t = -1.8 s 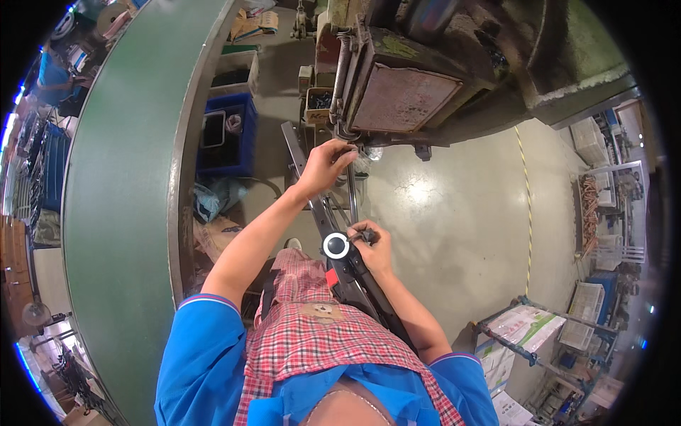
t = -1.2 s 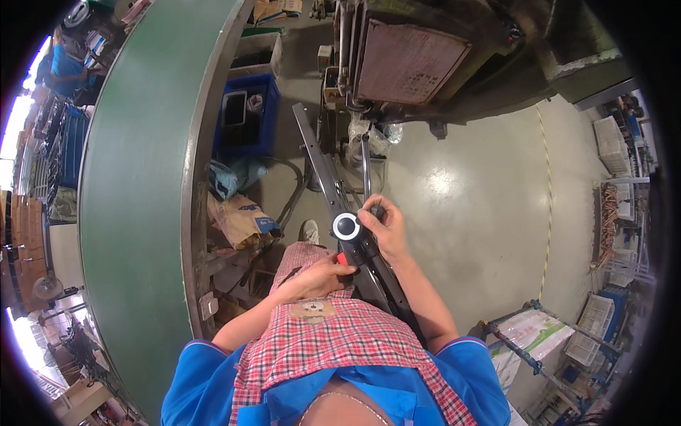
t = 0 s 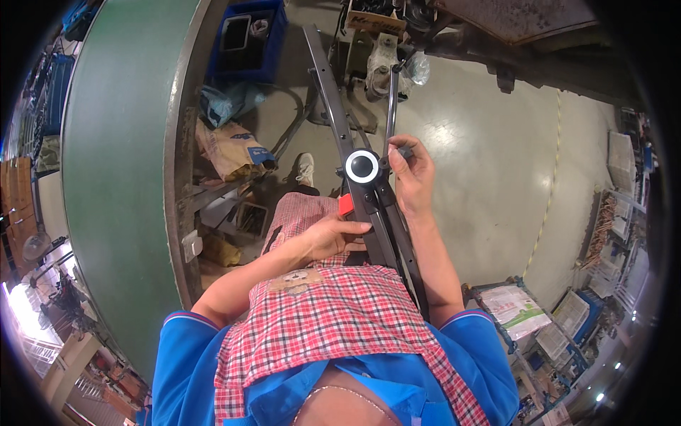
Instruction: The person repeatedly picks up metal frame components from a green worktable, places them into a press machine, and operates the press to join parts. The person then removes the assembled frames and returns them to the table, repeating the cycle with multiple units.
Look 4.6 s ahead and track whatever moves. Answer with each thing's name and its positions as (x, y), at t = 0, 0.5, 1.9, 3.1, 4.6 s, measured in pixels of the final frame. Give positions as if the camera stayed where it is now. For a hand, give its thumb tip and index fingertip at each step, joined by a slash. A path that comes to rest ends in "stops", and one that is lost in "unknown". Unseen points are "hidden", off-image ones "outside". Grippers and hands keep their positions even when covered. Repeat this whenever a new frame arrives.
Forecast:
black metal stroller frame: (367, 197) (386, 176) (396, 164) (404, 184) (423, 189)
left hand: (364, 223)/(372, 216) (386, 241)/(386, 230) (404, 241)/(404, 236) (402, 230)/(405, 226) (377, 85)/(411, 51)
right hand: (390, 153)/(391, 142) (421, 65)/(419, 63) (416, 24)/(421, 25) (427, 244)/(415, 240) (436, 264)/(436, 258)

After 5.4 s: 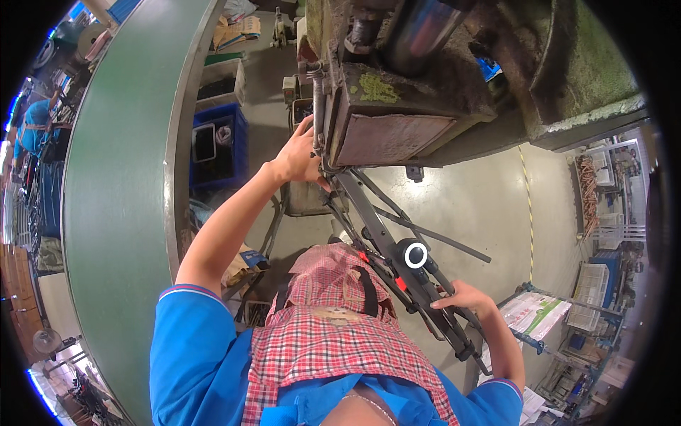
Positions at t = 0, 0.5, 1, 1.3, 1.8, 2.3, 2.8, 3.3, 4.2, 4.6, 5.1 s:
black metal stroller frame: (400, 261) (404, 262) (391, 301) (388, 344) outside outside outside outside stops
left hand: (327, 194)/(346, 148) (329, 189)/(347, 142) (347, 242)/(346, 242) (359, 284)/(357, 286) outside outside outside (264, 373)/(247, 367) (289, 335)/(288, 334) (293, 325)/(291, 324) (287, 324)/(288, 323)
right hand: (434, 307)/(434, 298) (435, 308)/(438, 298) (423, 330)/(425, 312) (414, 346)/(421, 327) outside (205, 421)/(203, 423) (237, 399)/(220, 407) (336, 311)/(334, 297) (356, 144)/(358, 140) (293, 175)/(293, 168) (276, 202)/(273, 194)

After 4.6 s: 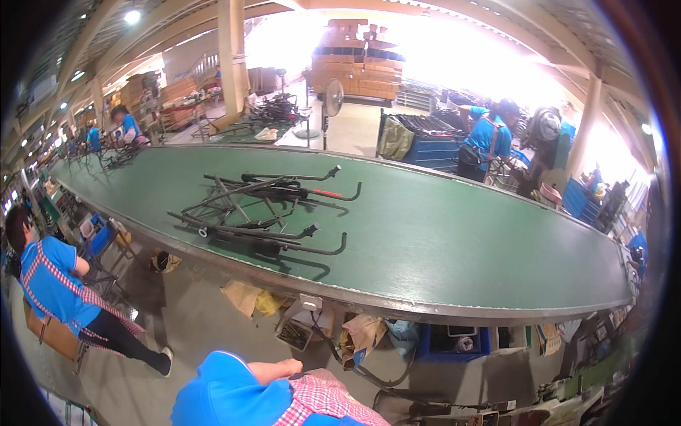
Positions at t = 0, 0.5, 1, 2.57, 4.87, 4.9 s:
left hand: (300, 376)/(299, 372) (303, 372)/(302, 371) (314, 374)/(307, 371) (244, 344)/(165, 226) (428, 289)/(431, 272) (428, 287)/(432, 270)
right hand: (438, 409)/(442, 409) (421, 395)/(427, 393) (418, 388)/(426, 385) (421, 424)/(434, 421) outside outside

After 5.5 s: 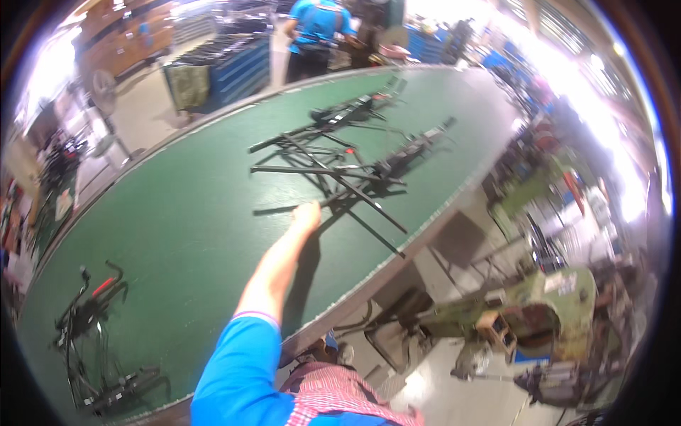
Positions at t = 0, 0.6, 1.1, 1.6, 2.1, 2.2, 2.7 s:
black metal stroller frame: (351, 158) (248, 260) (285, 252) (310, 280) (288, 283) (274, 286) (254, 216)
left hand: (318, 212)/(313, 209) (205, 332)/(192, 328) (236, 370)/(243, 375) (291, 335)/(300, 341) (361, 247)/(364, 247) (372, 268)/(367, 255) (251, 322)/(256, 311)
right hand: (404, 410)/(409, 401) (318, 275)/(313, 263) (298, 274)/(288, 272) (291, 285)/(278, 278) (267, 297)/(232, 284) (286, 305)/(247, 291) (262, 302)/(236, 295)

